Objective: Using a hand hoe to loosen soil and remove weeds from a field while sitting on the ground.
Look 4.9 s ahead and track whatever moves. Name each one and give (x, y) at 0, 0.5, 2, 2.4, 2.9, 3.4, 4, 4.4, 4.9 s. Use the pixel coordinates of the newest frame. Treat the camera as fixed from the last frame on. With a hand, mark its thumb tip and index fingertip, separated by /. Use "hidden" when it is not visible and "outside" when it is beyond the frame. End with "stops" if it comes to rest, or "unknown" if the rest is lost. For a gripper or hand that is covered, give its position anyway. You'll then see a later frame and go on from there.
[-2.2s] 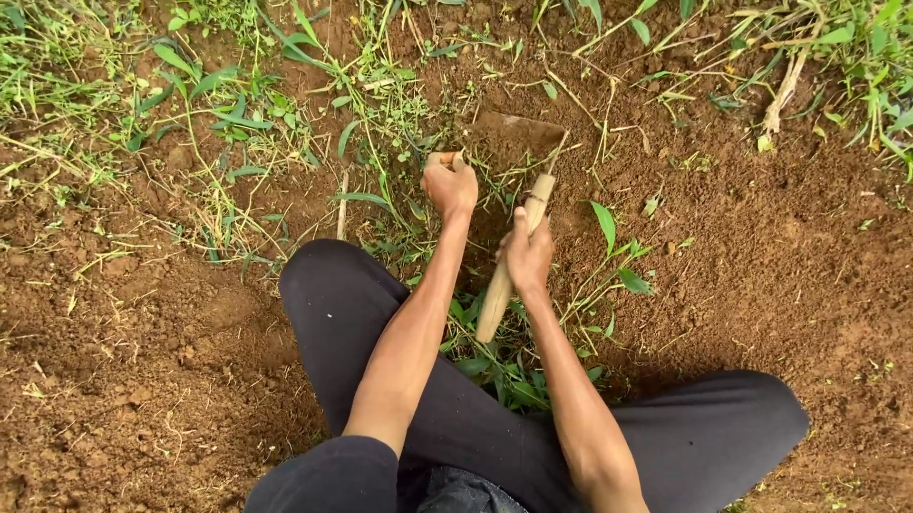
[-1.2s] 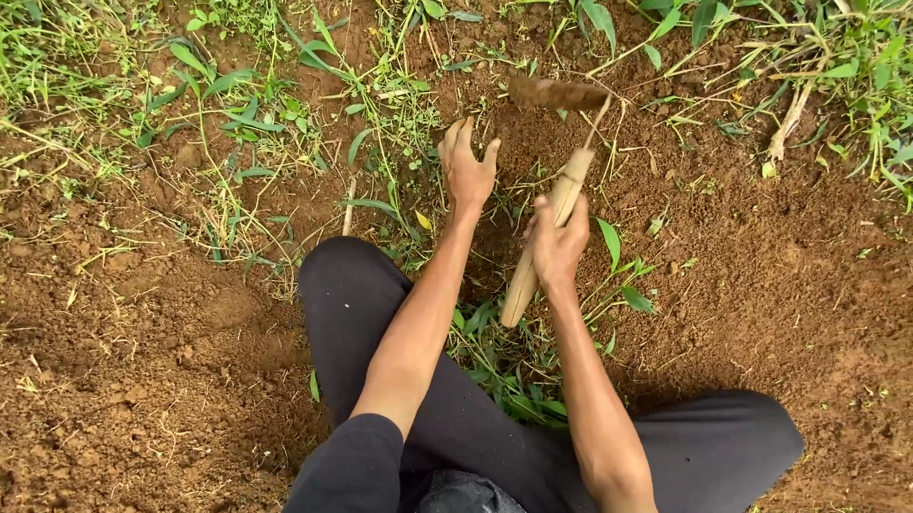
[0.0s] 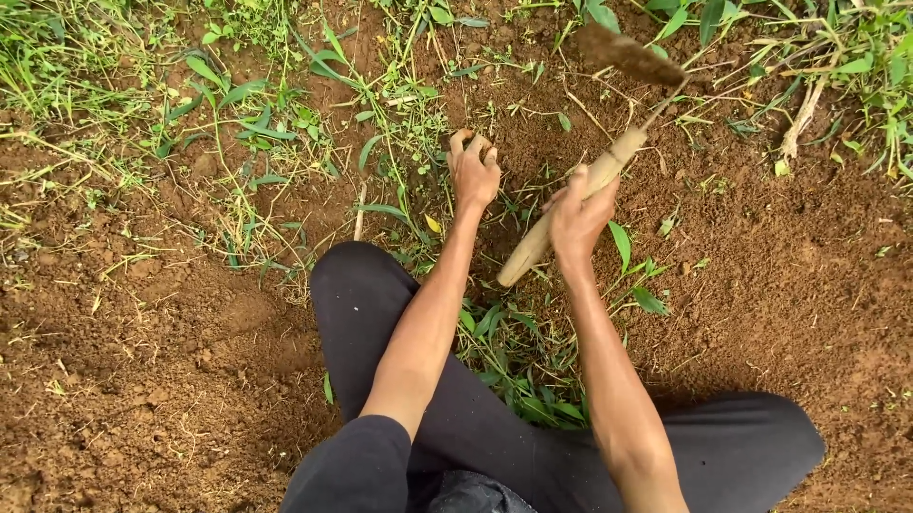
hand hoe with wooden handle: (602, 170) (563, 166) (552, 167) (571, 182) (552, 179) (629, 154) (560, 171) (546, 180) (594, 148)
left hand: (489, 152)/(491, 148) (493, 153)/(492, 151) (489, 146)/(489, 146) (488, 146)/(489, 148) (495, 146)/(495, 148) (490, 145)/(491, 150) (483, 146)/(487, 148) (478, 140)/(481, 141) (486, 133)/(481, 128)
right hand: (582, 166)/(584, 164) (542, 177)/(553, 176) (532, 177)/(539, 182) (555, 187)/(555, 194) (531, 191)/(534, 196) (593, 161)/(601, 149) (541, 185)/(547, 188) (528, 194)/(533, 194) (565, 151)/(571, 149)

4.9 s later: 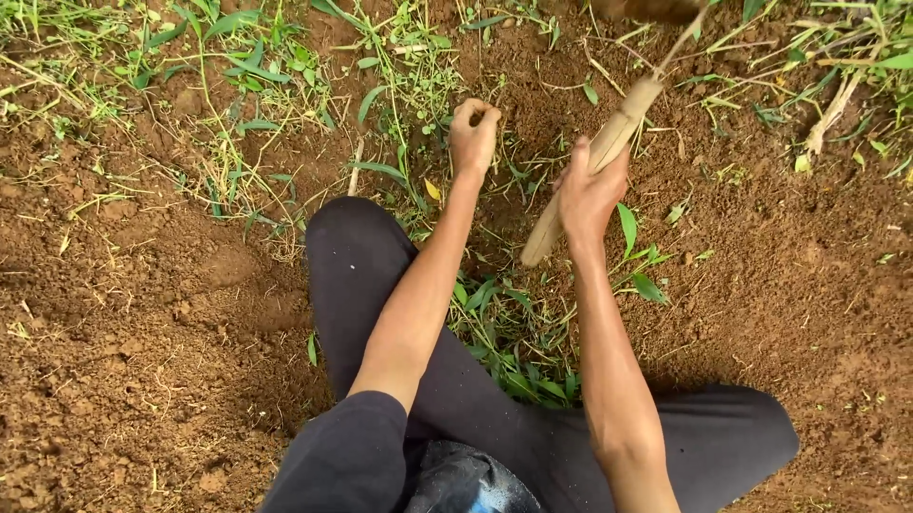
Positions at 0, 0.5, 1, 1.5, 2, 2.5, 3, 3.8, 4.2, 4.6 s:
hand hoe with wooden handle: (613, 135) (590, 167) (573, 161) (569, 153) (592, 147) (612, 155) (604, 169) (592, 185) (565, 154) (555, 152)
left hand: (501, 111)/(495, 106) (505, 82)/(508, 86) (491, 108)/(491, 104) (499, 112)/(500, 108) (499, 122)/(502, 120) (491, 129)/(495, 125) (491, 126)/(497, 122) (496, 100)/(493, 83) (500, 110)/(504, 105) (491, 107)/(495, 103)
right hand: (584, 136)/(590, 134) (564, 179)/(568, 183) (553, 172)/(564, 173) (548, 165)/(561, 167) (570, 155)/(575, 157) (582, 162)/(587, 162) (575, 179)/(583, 178) (570, 194)/(574, 198) (544, 166)/(553, 169) (539, 167)/(546, 169)

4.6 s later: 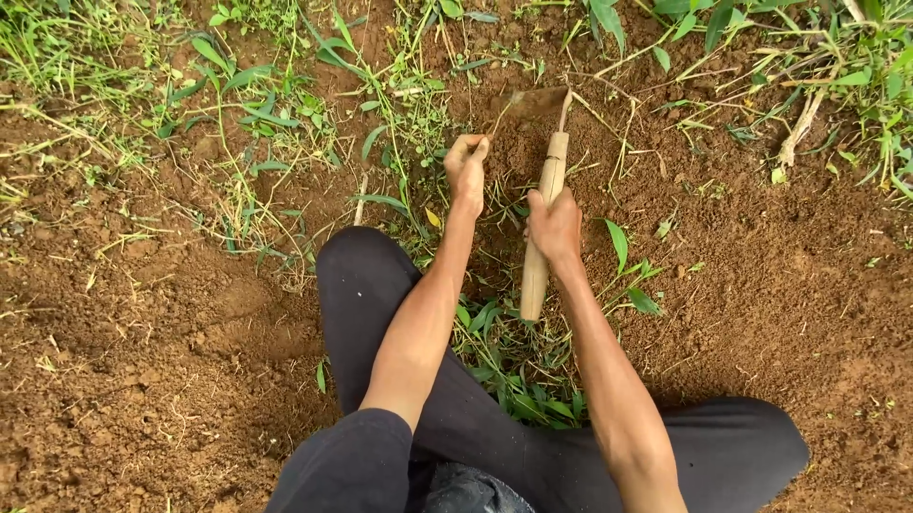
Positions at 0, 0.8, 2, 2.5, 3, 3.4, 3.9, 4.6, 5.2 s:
hand hoe with wooden handle: (551, 180) (539, 179) (543, 190) (610, 188) (550, 269) (584, 260) (582, 226) (588, 215) (624, 220)
left hand: (488, 138)/(492, 134) (465, 128)/(468, 130) (498, 131)/(482, 116) (484, 122)/(484, 122) (529, 139)/(529, 119) (528, 150)/(528, 145) (518, 158)/(521, 155) (473, 144)/(473, 142) (522, 134)/(540, 106)
right hand: (535, 194)/(543, 196) (522, 199)/(533, 200) (527, 201)/(526, 204) (582, 200)/(586, 200) (531, 276)/(535, 278) (560, 266)/(565, 267) (556, 234)/(560, 237) (560, 218)/(562, 221) (592, 222)/(596, 219)

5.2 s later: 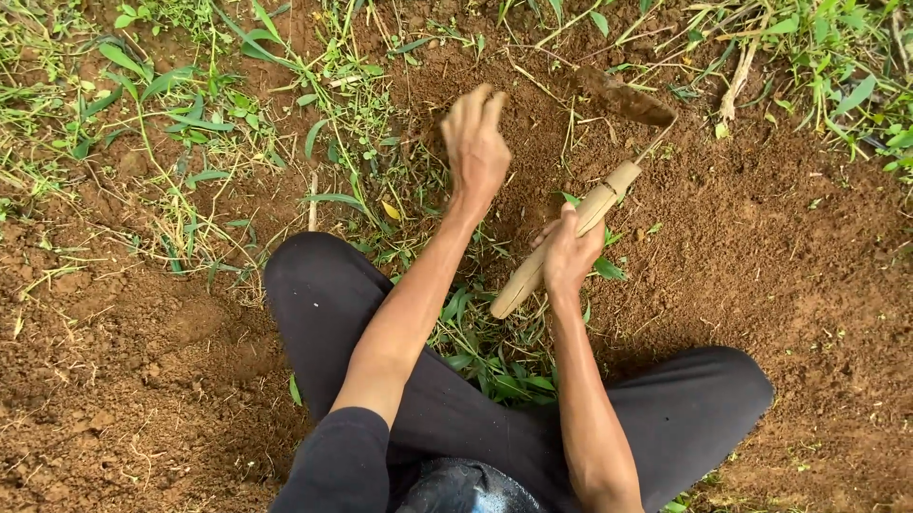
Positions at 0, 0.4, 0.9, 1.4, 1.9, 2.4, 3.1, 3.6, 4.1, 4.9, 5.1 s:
hand hoe with wooden handle: (598, 201) (575, 208) (593, 197) (565, 200) (598, 201) (579, 206) (575, 183) (521, 187) (509, 168) (505, 185) (505, 183)
left hand: (487, 121)/(502, 91) (511, 115)/(514, 118) (514, 125)/(513, 124) (513, 131)/(514, 132) (509, 134)/(510, 136) (512, 152)/(513, 156) (460, 118)/(442, 109) (438, 127)/(437, 123) (424, 137)/(411, 134) (432, 154)/(437, 162) (431, 157)/(436, 164)
right hand: (568, 207)/(570, 202) (554, 216)/(558, 219) (564, 203)/(573, 205) (546, 210)/(552, 209) (573, 207)/(576, 208) (551, 207)/(555, 206) (549, 189)/(552, 191) (505, 199)/(509, 201) (497, 182)/(505, 185) (493, 199)/(503, 202) (495, 197)/(501, 198)

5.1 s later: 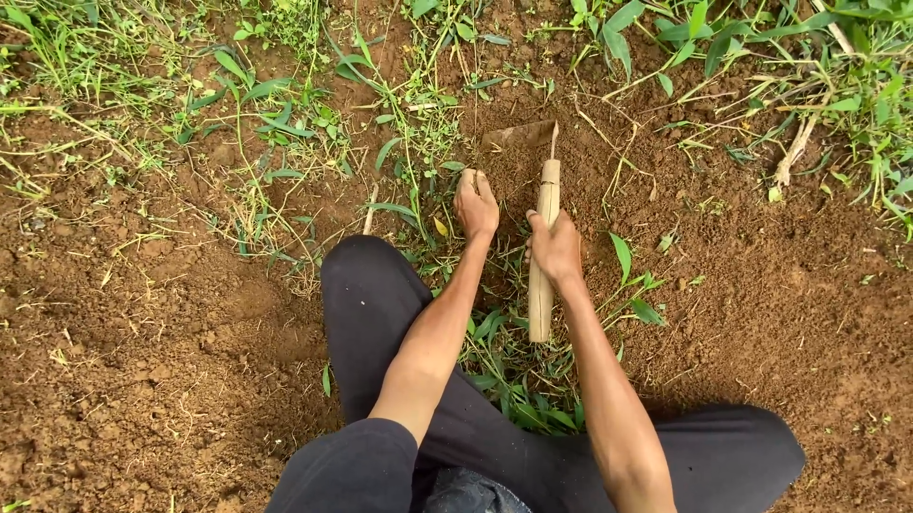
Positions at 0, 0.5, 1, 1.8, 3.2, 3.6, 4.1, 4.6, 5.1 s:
hand hoe with wooden handle: (546, 205) (537, 205) (563, 201) (575, 208) (594, 206) (569, 244) (557, 252) (558, 234) (610, 212)
left hand: (480, 174)/(484, 181) (476, 180)/(483, 186) (477, 173)/(452, 161) (471, 159)/(469, 150) (440, 193)/(435, 193) (485, 163)/(470, 141) (488, 179)/(483, 162) (489, 189)/(489, 200) (507, 161)/(498, 155)
right hand: (536, 216)/(540, 219) (524, 219)/(533, 217) (541, 209)/(546, 210) (556, 216)/(561, 219) (572, 210)/(575, 215) (550, 250)/(554, 253) (540, 258)/(543, 261) (540, 240)/(542, 246) (589, 213)/(586, 217)

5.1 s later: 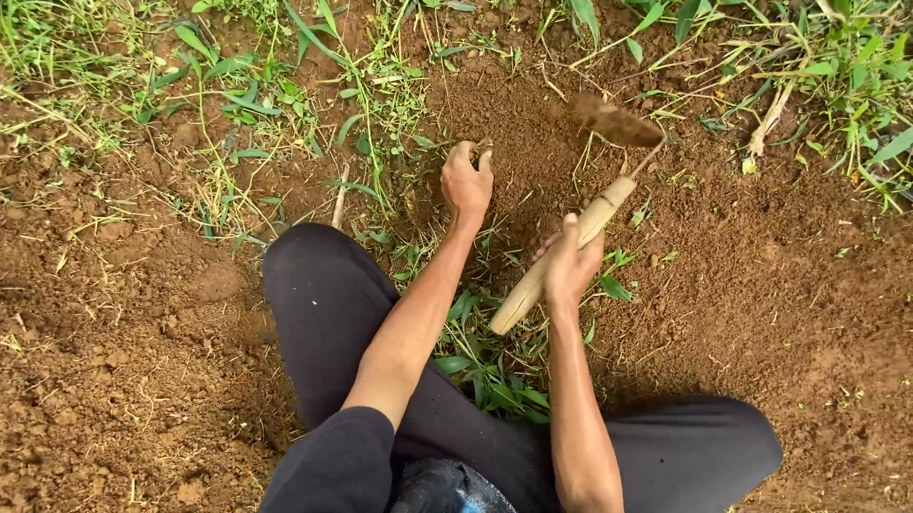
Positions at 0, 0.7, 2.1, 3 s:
hand hoe with wooden handle: (596, 215) (548, 217) (521, 248) (546, 213)
left hand: (487, 154)/(477, 147) (483, 161)/(485, 158) (458, 162)/(454, 164) (458, 174)/(443, 164)
right hand: (573, 217)/(570, 220) (531, 224)/(529, 227) (511, 253)/(507, 259) (531, 221)/(531, 226)

